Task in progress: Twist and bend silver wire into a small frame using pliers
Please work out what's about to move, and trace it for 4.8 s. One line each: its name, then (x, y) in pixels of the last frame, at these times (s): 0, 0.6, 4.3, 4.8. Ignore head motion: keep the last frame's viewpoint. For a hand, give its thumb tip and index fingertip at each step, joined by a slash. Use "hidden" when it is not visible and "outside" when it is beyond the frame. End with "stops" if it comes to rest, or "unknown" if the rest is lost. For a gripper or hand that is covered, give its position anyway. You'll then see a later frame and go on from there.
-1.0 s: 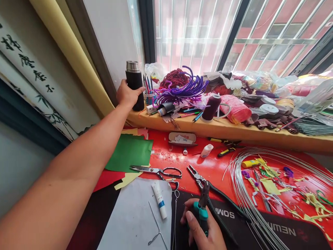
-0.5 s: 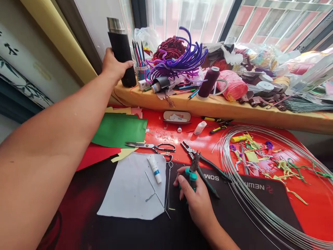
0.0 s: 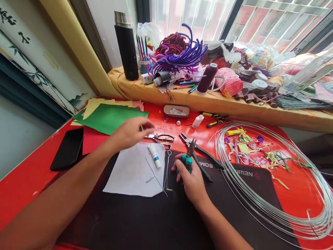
teal-handled pliers: (188, 158) (180, 156) (176, 165) (176, 165)
straight silver wire length: hidden hidden (288, 113) (239, 147)
left hand: (154, 128)/(153, 127) (152, 176)/(154, 173) unknown
right hand: (177, 159)/(176, 159) (173, 163)/(181, 162) (268, 119)/(264, 119) (227, 152)/(223, 152)

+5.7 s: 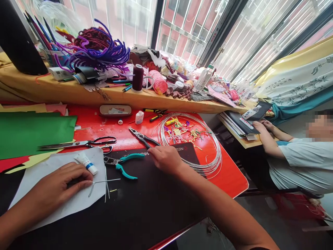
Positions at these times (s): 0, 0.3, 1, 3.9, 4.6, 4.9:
white and blue glue tube: (87, 164) (87, 164) (87, 164) (87, 164) (99, 144) (107, 131)
straight silver wire length: (150, 150) (136, 153) (119, 159) (145, 166) stops
left hand: (91, 181)/(90, 183) (92, 181)/(90, 183) (106, 187)/(102, 194) outside (94, 147)/(99, 145) (101, 132)/(107, 122)
right hand: (151, 154)/(150, 153) (115, 166)/(114, 165) (75, 230)/(77, 230) (124, 163)/(122, 158) (123, 161)/(120, 162) (122, 164)/(118, 164)

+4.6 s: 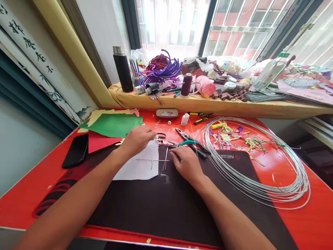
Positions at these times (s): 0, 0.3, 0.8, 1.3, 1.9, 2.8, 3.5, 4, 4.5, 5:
white and blue glue tube: (156, 137) (161, 128) stops
looped two-legged wire piece: (166, 158) (166, 158) (166, 158) (158, 153) (159, 158) (155, 157) (161, 157) (163, 161) stops
left hand: (153, 138)/(156, 138) (158, 128)/(162, 121) (167, 154)/(164, 154) (161, 151)/(154, 155) (165, 154)/(162, 157) (162, 155)/(158, 158) (160, 166)/(160, 164) (161, 162)/(167, 160) (163, 162)/(169, 159) (164, 163)/(171, 159)
right hand: (172, 153)/(169, 153) (171, 155)/(168, 154) (169, 157)/(165, 156) (167, 158)/(163, 157) (162, 155)/(160, 158) (157, 144)/(156, 150) (164, 143)/(162, 150) (168, 140)/(165, 148) stops

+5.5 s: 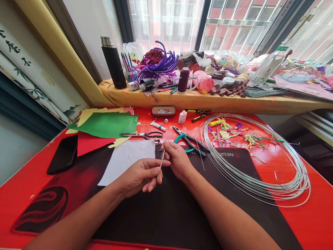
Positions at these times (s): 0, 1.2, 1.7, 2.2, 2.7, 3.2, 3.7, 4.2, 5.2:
cross-shaped twisted wire piece: (130, 160) (130, 160) (130, 160) (130, 160) (130, 160) (133, 182) (139, 160) (138, 162) (138, 149)
looped two-legged wire piece: (161, 162) (159, 158) (157, 153) (157, 152) (156, 155) (152, 160) (151, 163) (147, 173) (144, 147)
left hand: (163, 169)/(171, 164) (156, 168)/(161, 167) (155, 162)/(161, 160) (155, 163)/(162, 161) (137, 147)/(137, 148) (143, 168)/(141, 169) (144, 149)/(142, 148) (150, 154)/(153, 151) (136, 140)/(137, 139)
right hand: (164, 140)/(162, 150) (162, 142)/(160, 151) (160, 143)/(158, 146) (158, 145)/(158, 148) (159, 145)/(160, 148) (153, 152)/(154, 155) (152, 152)/(152, 158) (144, 164)/(147, 169) (149, 155)/(150, 155)

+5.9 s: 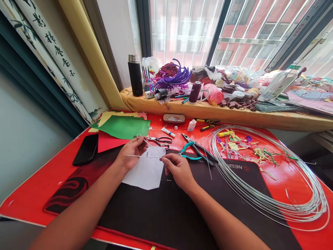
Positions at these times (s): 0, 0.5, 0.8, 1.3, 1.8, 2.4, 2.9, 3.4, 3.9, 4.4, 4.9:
cross-shaped twisted wire piece: (147, 156) (152, 160) (153, 159) (156, 159) (158, 159) (157, 154) stops
looped two-legged wire piece: (144, 141) (149, 150) (152, 152) (155, 162) (158, 165) (157, 161) (156, 159) stops
left hand: (146, 136)/(146, 138) (148, 138)/(149, 139) (152, 141)/(152, 143) (158, 148)/(156, 152) (160, 158)/(157, 155) (158, 157)/(154, 152) (160, 158)/(156, 154) (161, 158)/(156, 156) (158, 157)/(154, 154) (159, 158)/(155, 155) (160, 159)/(157, 155)
right hand: (161, 158)/(160, 162) (168, 152)/(166, 158) (168, 152)/(167, 158) (168, 152)/(167, 158) (168, 152)/(168, 158) (165, 154)/(164, 159) (159, 163)/(159, 167) (159, 163)/(160, 168) (158, 165)/(158, 166) (158, 167)/(159, 168) (158, 167)/(159, 168)

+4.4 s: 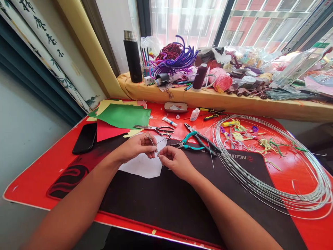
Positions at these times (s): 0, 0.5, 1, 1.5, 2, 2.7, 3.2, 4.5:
right hand: (159, 157)/(160, 158) (159, 157)/(160, 158) (158, 156)/(160, 161) (161, 157)/(161, 160) (162, 157)/(162, 159) (160, 154)/(160, 159) (158, 157)/(157, 161) (163, 151)/(162, 158)

